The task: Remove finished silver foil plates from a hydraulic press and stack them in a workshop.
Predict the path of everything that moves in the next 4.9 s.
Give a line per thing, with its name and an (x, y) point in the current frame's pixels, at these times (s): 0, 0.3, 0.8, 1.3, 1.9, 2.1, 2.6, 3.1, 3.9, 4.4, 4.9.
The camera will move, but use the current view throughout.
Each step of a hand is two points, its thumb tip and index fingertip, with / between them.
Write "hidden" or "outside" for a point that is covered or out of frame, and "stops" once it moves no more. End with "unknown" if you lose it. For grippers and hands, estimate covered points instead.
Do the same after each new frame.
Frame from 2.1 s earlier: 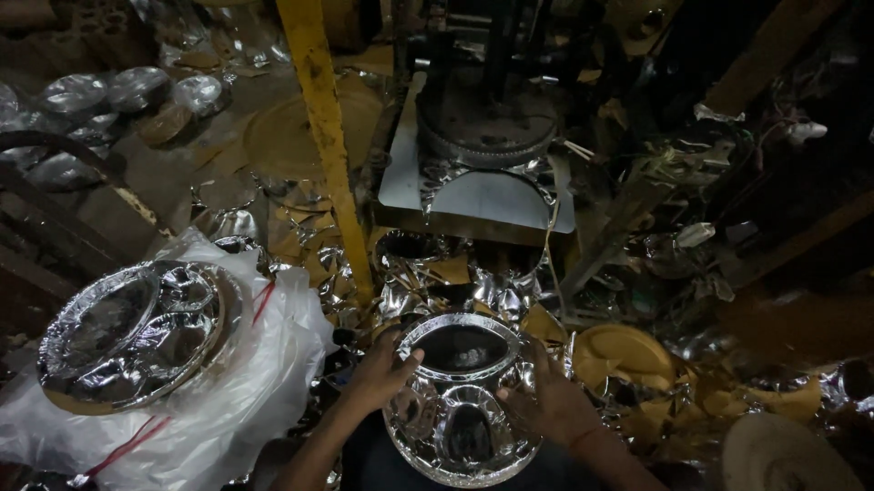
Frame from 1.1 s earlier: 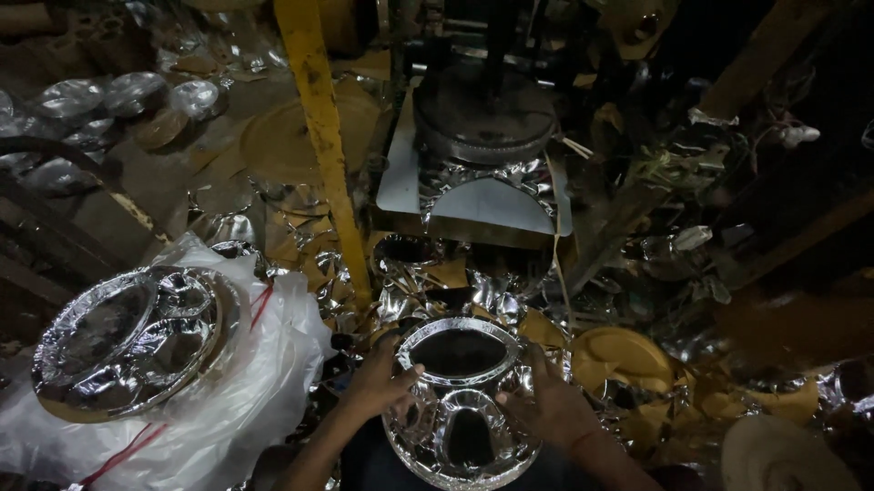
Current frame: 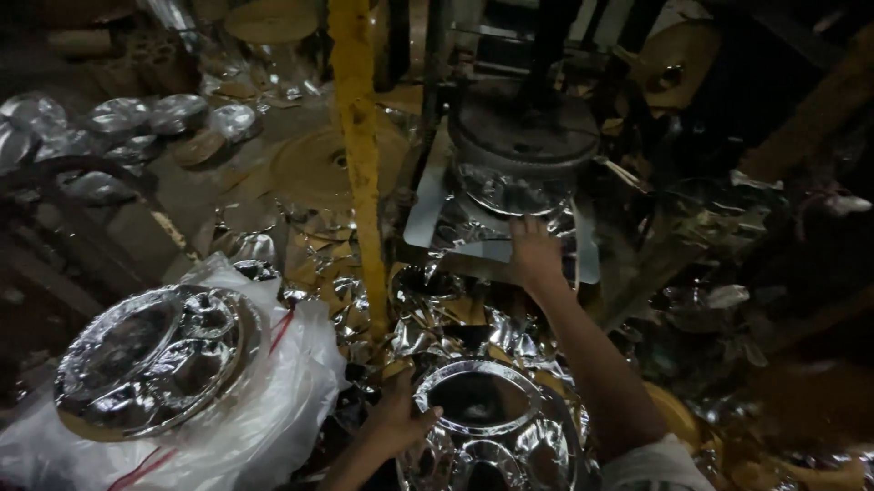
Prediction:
stack of silver foil plates: (488, 434) (489, 437) (461, 462) (484, 456) (487, 459) (487, 459) (487, 459) (488, 459) (488, 457) (489, 441) (491, 433)
silver foil plate: (513, 188) (507, 217) (529, 357) (485, 444) (488, 453) (488, 453) (488, 453) (488, 453) (488, 451) (489, 438) (491, 431)
silver foil plate: hidden hidden hidden hidden hidden hidden hidden hidden hidden (517, 186) (513, 209)
left hand: (438, 412)/(405, 366) (438, 414)/(408, 369) (425, 384)/(416, 376) (431, 417)/(417, 380) (441, 415)/(414, 377) stops
right hand: (507, 255)/(516, 221) (520, 287)/(519, 257) (515, 445)/(510, 422) unknown

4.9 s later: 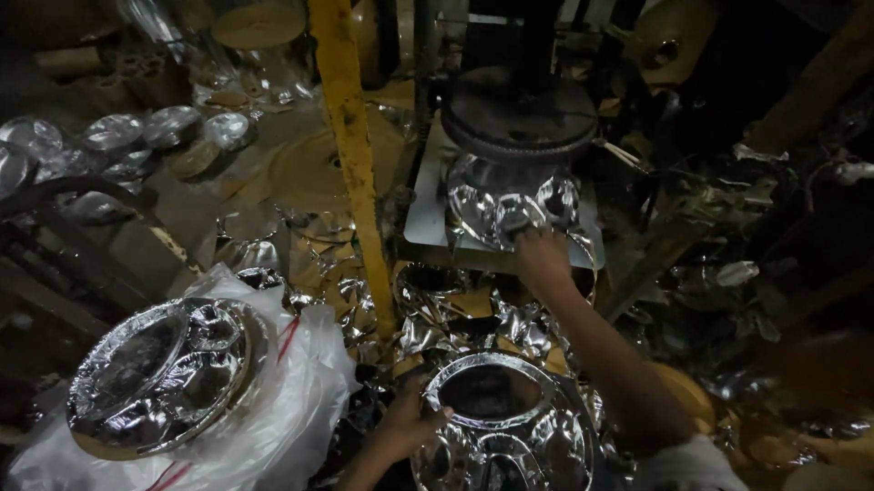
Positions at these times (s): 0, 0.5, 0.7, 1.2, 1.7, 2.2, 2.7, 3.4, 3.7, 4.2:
stack of silver foil plates: (501, 428) (451, 449) (498, 434) stops
silver foil plate: (513, 202) (549, 421) (501, 430) stops
left hand: (449, 414)/(428, 375) (431, 384)/(427, 380) (445, 402)/(424, 371) (445, 419)/(422, 373) (446, 413)/(412, 375) stops
right hand: (524, 263)/(522, 242) (534, 446)/(537, 410) (536, 446)/(539, 412) (553, 430)/(566, 380) (539, 446)/(568, 380) (553, 442)/(574, 379) (549, 439)/(573, 376) (549, 438)/(573, 377) (548, 436)/(571, 377) (559, 387)/(564, 389)

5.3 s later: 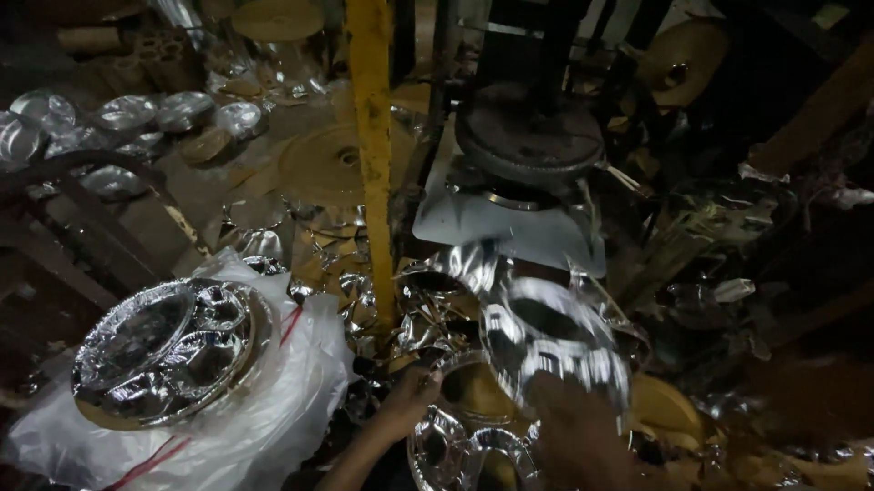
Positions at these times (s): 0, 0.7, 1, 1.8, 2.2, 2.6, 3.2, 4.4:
stack of silver foil plates: (471, 434) (492, 429) (492, 421) (490, 416) (490, 413) (490, 417) (494, 420) (478, 415)
silver foil plate: (553, 352) (492, 423) (492, 418) (491, 412) (491, 410) (491, 414) (496, 417) hidden
left hand: (439, 378)/(430, 377) (440, 405)/(431, 368) (444, 391)/(425, 366) (438, 401)/(431, 352) (439, 396)/(414, 349) (432, 410)/(424, 342) (437, 411)/(423, 354) (427, 381)/(417, 347)
right hand: (545, 418)/(537, 398) (539, 424)/(565, 382) (545, 414)/(567, 382) (543, 412)/(569, 381) (544, 413)/(575, 384) (546, 415)/(573, 375) (553, 409)/(569, 379) (522, 392)/(515, 364)

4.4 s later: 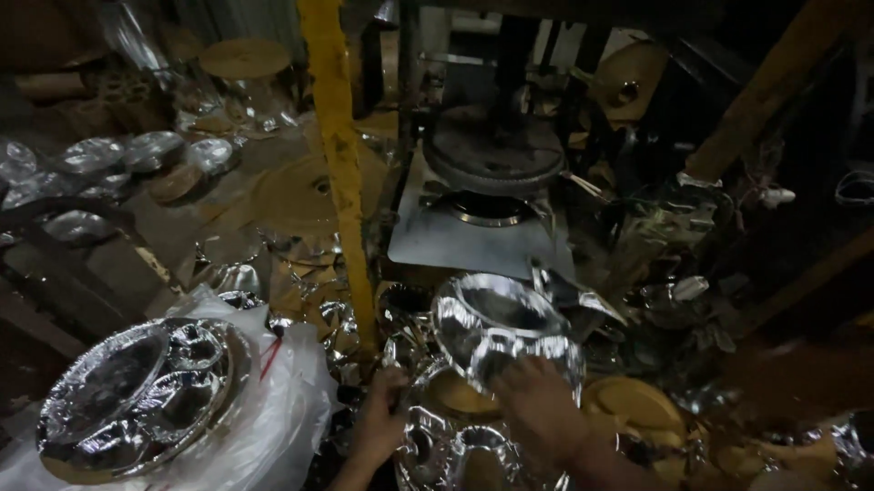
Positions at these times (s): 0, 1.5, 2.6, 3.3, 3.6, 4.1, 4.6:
stack of silver foil plates: (464, 436) (484, 462) (596, 422) (586, 407) (572, 406) (554, 402) (478, 457)
silver foil plate: (505, 338) (469, 413) hidden hidden hidden hidden hidden
left hand: (411, 407)/(399, 373) (407, 420)/(390, 374) outside/(534, 374) (561, 485)/(544, 471) (566, 485)/(548, 463) (568, 483)/(556, 451) outside/(397, 408)
right hand: (504, 408)/(495, 381) (521, 424)/(529, 390) (558, 368)/(517, 388) (566, 408)/(531, 416) (566, 371)/(533, 378) (563, 367)/(536, 373) (534, 387)/(543, 386)

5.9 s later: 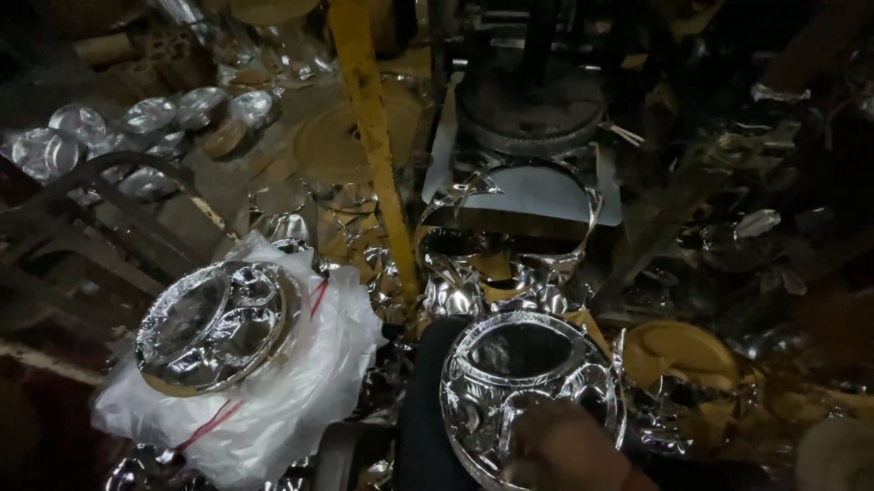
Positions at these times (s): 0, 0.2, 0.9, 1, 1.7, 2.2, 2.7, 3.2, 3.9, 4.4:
stack of silver foil plates: (522, 411) (524, 413) (516, 407) (516, 408) (501, 405) stops
silver foil plate: (533, 398) (524, 407) (516, 402) (516, 401) (504, 402) (504, 402) (504, 402) (504, 402) hidden hidden
silver foil plate: hidden hidden hidden hidden hidden hidden (515, 148) (497, 187) (212, 335) (212, 335)
translucent plastic bag: hidden hidden (332, 334) (336, 330) (343, 324) (419, 342) (459, 351) (443, 328) (477, 324) (474, 329)
right hand: (523, 458)/(517, 436) (561, 391)/(573, 345) (573, 374)/(574, 360) (573, 374)/(578, 358) (547, 357)/(564, 331) (463, 345)/(471, 338) (469, 356)/(478, 355) (473, 250)/(487, 229) (324, 382)/(293, 365) (492, 371)/(499, 341)

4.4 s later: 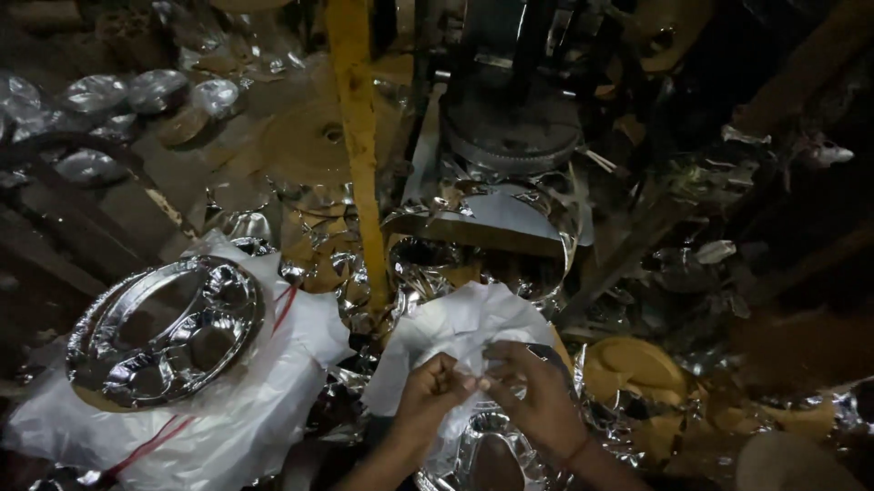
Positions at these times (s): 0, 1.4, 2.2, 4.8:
stack of silver foil plates: (494, 443) (494, 443) (518, 433) (487, 449)
translucent plastic bag: (462, 341) (464, 321) (490, 346) (492, 431)
left hand: (471, 381)/(466, 381) (381, 305)/(373, 277) (417, 371)/(423, 350) outside/(484, 484)
right hand: (480, 387)/(488, 355) (543, 307)/(545, 288) (547, 358)/(549, 342) (479, 421)/(475, 392)

